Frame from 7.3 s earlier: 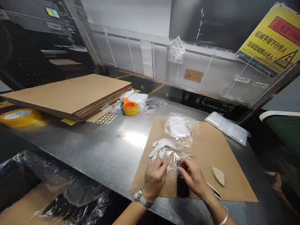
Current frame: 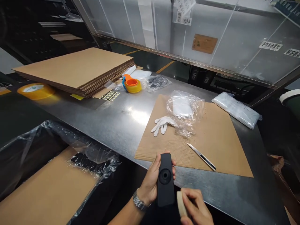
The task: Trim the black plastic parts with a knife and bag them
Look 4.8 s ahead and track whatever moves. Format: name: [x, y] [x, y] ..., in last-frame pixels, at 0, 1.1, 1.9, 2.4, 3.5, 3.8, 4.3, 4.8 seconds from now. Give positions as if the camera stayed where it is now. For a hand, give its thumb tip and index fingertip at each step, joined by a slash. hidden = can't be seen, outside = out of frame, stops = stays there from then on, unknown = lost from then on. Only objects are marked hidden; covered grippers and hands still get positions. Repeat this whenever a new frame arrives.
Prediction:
black plastic housing: [165, 180] [168, 187] [173, 180] [177, 185] [157, 172] [151, 172] stops
utility knife: [202, 157] [202, 157] [202, 157] [202, 157] [194, 168] [177, 202] [174, 200] [174, 199]
beige wedge-shaped sponge: [181, 204] [171, 202] [215, 158] stops
left hand: [163, 153]/[174, 157] [163, 159]/[174, 162] [168, 172]/[178, 161] [182, 196]/[177, 162] [150, 157]/[164, 163] [142, 159]/[157, 163] [140, 160]/[157, 163] [138, 162]/[157, 163]
right hand: [185, 222]/[183, 196] [172, 215]/[163, 198] [211, 157]/[213, 150] [183, 179]/[181, 171] [194, 172]/[191, 165] [176, 206]/[174, 189] [173, 204]/[173, 190] [174, 203]/[174, 192]

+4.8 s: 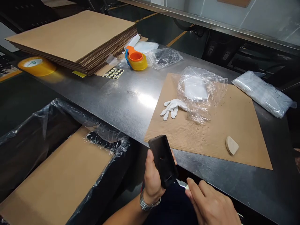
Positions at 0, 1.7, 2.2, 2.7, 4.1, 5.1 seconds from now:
utility knife: [191, 189] [190, 187] [189, 187] [192, 193] [177, 200] [177, 202]
right hand: [190, 192]/[188, 180] [192, 186]/[196, 197] [192, 186]/[194, 195] [189, 179]/[188, 198] [174, 191]/[174, 214] [172, 191]/[171, 212]

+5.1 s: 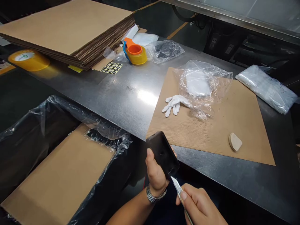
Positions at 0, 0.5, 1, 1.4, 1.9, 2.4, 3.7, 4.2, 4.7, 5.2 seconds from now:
black plastic housing: hidden [163, 155] [163, 156] [157, 157] [155, 159] [159, 158] [177, 163] [182, 166] [183, 167] [186, 170]
utility knife: [183, 200] [183, 200] [182, 199] [181, 192] [178, 195] hidden [183, 201] [187, 216] [201, 199] [194, 182]
right hand: [177, 189]/[176, 209] [180, 192]/[179, 211] [175, 192]/[176, 211] [187, 195]/[180, 187] [187, 195]/[179, 185] unknown

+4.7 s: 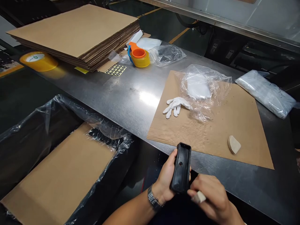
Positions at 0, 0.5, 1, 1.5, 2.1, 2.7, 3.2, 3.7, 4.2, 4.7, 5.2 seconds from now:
black plastic housing: [181, 167] [183, 170] [183, 172] [185, 183] [178, 172] [178, 178] [180, 175] [188, 168] [194, 169] [197, 171] [188, 173]
utility knife: [199, 198] [192, 181] [221, 142] stops
left hand: [177, 150]/[189, 165] [181, 153]/[188, 165] [183, 154]/[194, 166] [186, 160]/[198, 181] [179, 155]/[189, 168] [181, 157]/[192, 176] [182, 155]/[193, 172] [192, 162]/[192, 152] [197, 171]/[198, 158] [200, 185]/[208, 168] [196, 162]/[204, 168]
right hand: [192, 191]/[190, 193] [186, 181]/[190, 186] [196, 159]/[199, 143] [189, 164]/[188, 155] [191, 219]/[184, 187] [207, 161]/[204, 156] [205, 169]/[201, 172] [203, 170]/[198, 159] [206, 163]/[202, 162] [206, 163]/[205, 165] [203, 167]/[195, 170]

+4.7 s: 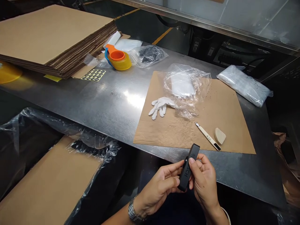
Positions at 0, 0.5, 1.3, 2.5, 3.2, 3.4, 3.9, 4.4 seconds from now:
black plastic housing: [188, 167] [180, 170] [181, 135] [179, 133] stops
small clear plastic bag: hidden hidden hidden [184, 88] [192, 90] [193, 92] [192, 108] [177, 119]
left hand: [184, 181]/[192, 163] [180, 159]/[189, 163] [180, 124]/[182, 120] [182, 100]/[187, 96] [190, 88]/[192, 89] [190, 89]/[189, 95] [194, 106]/[189, 112] [170, 120]/[174, 114]
right hand: [190, 158]/[190, 160] [187, 163]/[181, 167] [200, 97]/[198, 98] [185, 93]/[185, 90] [200, 83]/[194, 90] [202, 90]/[198, 91] [189, 106]/[194, 111] [176, 121]/[180, 125]

